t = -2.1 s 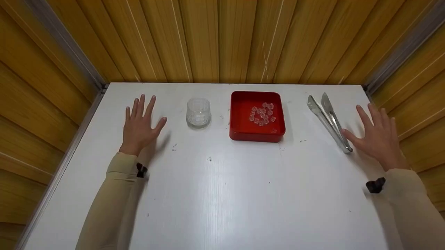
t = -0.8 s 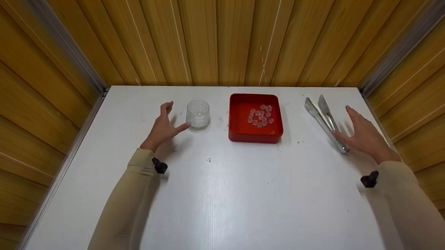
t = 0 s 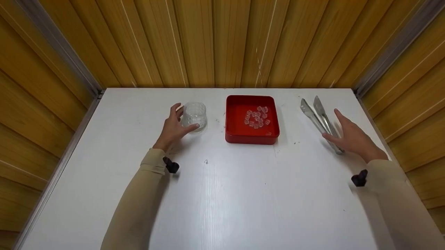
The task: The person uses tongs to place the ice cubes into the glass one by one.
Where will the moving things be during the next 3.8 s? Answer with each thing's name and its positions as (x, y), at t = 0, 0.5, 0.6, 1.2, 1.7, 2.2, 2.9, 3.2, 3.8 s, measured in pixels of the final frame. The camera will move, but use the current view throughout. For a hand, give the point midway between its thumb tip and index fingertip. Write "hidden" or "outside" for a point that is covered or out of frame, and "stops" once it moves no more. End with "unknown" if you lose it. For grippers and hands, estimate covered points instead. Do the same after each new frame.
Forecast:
clear textured glass: (195, 117) (195, 117) (195, 117) (195, 118) (195, 119) (195, 122) (199, 134) (202, 140) (212, 149)
metal tongs: (323, 126) (323, 126) (323, 126) (323, 126) (323, 125) (321, 121) (331, 115) (332, 108) (328, 97)
left hand: (194, 116) (198, 116) (198, 117) (198, 119) (198, 119) (199, 123) (204, 133) (208, 139) (218, 150)

